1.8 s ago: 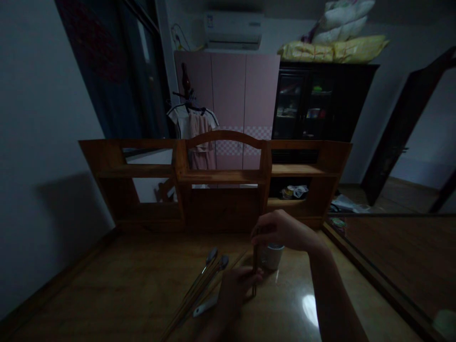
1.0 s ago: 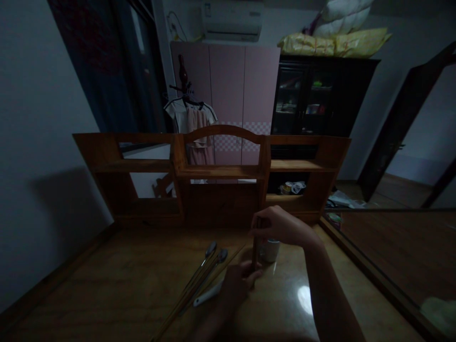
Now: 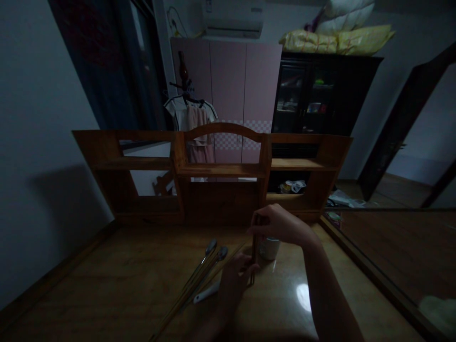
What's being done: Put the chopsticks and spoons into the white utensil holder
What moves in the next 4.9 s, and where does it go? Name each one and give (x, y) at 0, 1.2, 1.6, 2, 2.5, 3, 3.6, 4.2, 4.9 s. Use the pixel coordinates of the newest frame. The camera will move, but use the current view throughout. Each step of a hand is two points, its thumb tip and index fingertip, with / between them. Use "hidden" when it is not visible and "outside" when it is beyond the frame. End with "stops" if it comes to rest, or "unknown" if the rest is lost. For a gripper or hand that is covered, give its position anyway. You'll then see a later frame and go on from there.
single wooden chopstick: hidden hidden hidden (194, 289) (191, 279) (200, 249) (244, 256) (254, 257) (255, 259)
left hand: (257, 265)/(256, 263) (254, 265)/(257, 258) (254, 264)/(255, 262) (257, 265)/(257, 261) (207, 264)/(201, 264) (206, 243)/(206, 242) (252, 249)/(252, 243) (258, 260)/(258, 256) (260, 264)/(262, 260)
right hand: (248, 232)/(255, 234) (255, 236)/(255, 235) (258, 234)/(257, 235) (258, 231)/(258, 231) (257, 233)/(259, 231) (257, 235)/(258, 233) (257, 237)/(260, 235) stops

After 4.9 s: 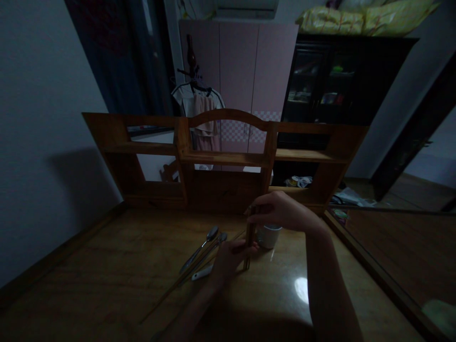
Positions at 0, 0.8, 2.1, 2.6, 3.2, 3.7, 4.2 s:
dark wooden chopsticks: hidden hidden (187, 262) (206, 213) (250, 242) stops
left hand: (256, 249)/(258, 246) (258, 252)/(260, 249) (201, 246)/(198, 246) (211, 222)/(208, 218) (253, 244)/(254, 238) (254, 246)/(255, 242) (255, 246)/(255, 242)
right hand: (250, 222)/(249, 220) (252, 222)/(253, 221) (252, 221)/(255, 223) (252, 221)/(254, 221) (254, 221)/(259, 221) (254, 221)/(256, 221) (253, 225)/(256, 224)

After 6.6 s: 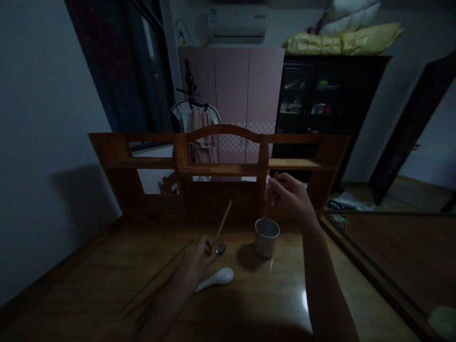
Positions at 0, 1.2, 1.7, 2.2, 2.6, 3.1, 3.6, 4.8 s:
light wooden chopsticks: (267, 206) (253, 245) (255, 242) (255, 242) (254, 242) (253, 242) (256, 242) (253, 236)
left hand: (217, 250)/(217, 248) (252, 266)/(256, 263) (253, 262)/(256, 264) (253, 271)/(257, 272) (255, 269)/(257, 271) (257, 271)/(260, 269) (254, 275)/(259, 272) (257, 267)/(259, 273)
right hand: (271, 180)/(273, 184) (254, 225)/(250, 224) (258, 227)/(261, 225) (256, 225)/(257, 224) (255, 225)/(252, 226) (250, 228)/(252, 230) (256, 226)/(256, 228) (249, 213)/(253, 217)

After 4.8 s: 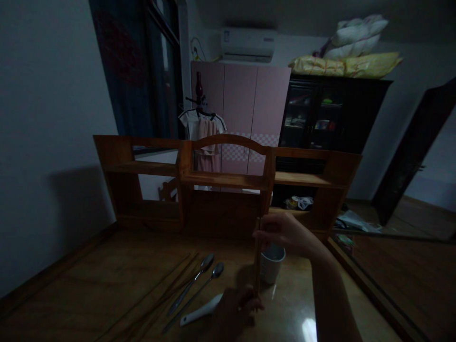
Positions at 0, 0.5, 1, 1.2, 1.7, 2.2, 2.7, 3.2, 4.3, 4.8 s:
light wooden chopsticks: (257, 261) (256, 260) (309, 199) (290, 230) (272, 235) (268, 235) stops
left hand: (261, 300)/(262, 307) (259, 297)/(261, 304) (256, 291)/(261, 304) (255, 293)/(260, 304) (253, 294)/(259, 305) (254, 296)/(259, 307) (256, 298)/(259, 308) (255, 299)/(259, 309) unknown
right hand: (256, 236)/(259, 239) (253, 241)/(257, 243) (320, 198)/(318, 195) (298, 209)/(297, 212) (270, 222)/(271, 226) (266, 224)/(266, 225) (264, 226)/(266, 227) (264, 225)/(267, 226) (283, 228)/(288, 235) (290, 229)/(290, 229)

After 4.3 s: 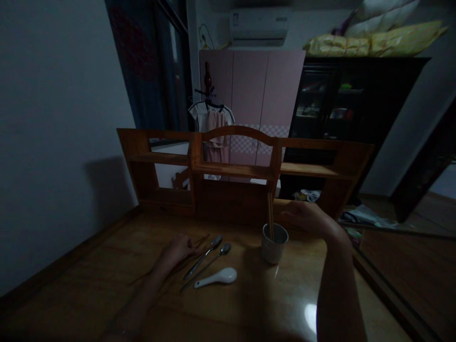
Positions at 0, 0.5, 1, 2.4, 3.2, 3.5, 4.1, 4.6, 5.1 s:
dark wooden chopsticks: hidden (184, 262) hidden (247, 236) (252, 235) (253, 236) (256, 238) stops
right hand: (285, 213)/(290, 219) (291, 214)/(292, 214) (290, 213)/(294, 217) (264, 219)/(257, 210) (256, 219)/(261, 219) (258, 220)/(262, 218) (258, 224)/(253, 221) (258, 215)/(256, 216) (259, 218)/(259, 220)

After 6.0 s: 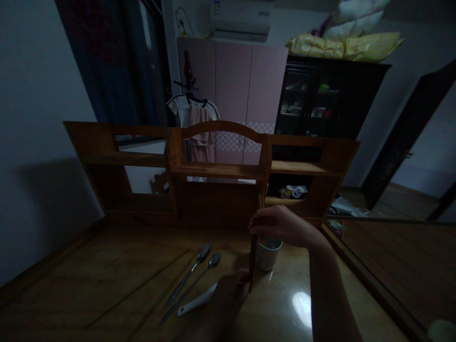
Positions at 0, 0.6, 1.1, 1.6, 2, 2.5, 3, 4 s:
dark wooden chopsticks: (253, 256) (252, 254) (282, 199) (275, 216) (271, 222) stops
left hand: (248, 285)/(257, 281) (250, 285)/(257, 280) (248, 275)/(254, 277) stops
right hand: (253, 232)/(251, 233) (252, 245)/(250, 244) (294, 187)/(288, 190) (279, 199)/(278, 203) (269, 211)/(270, 214) (271, 215)/(272, 212) (271, 216)/(273, 213) (269, 216)/(274, 218)

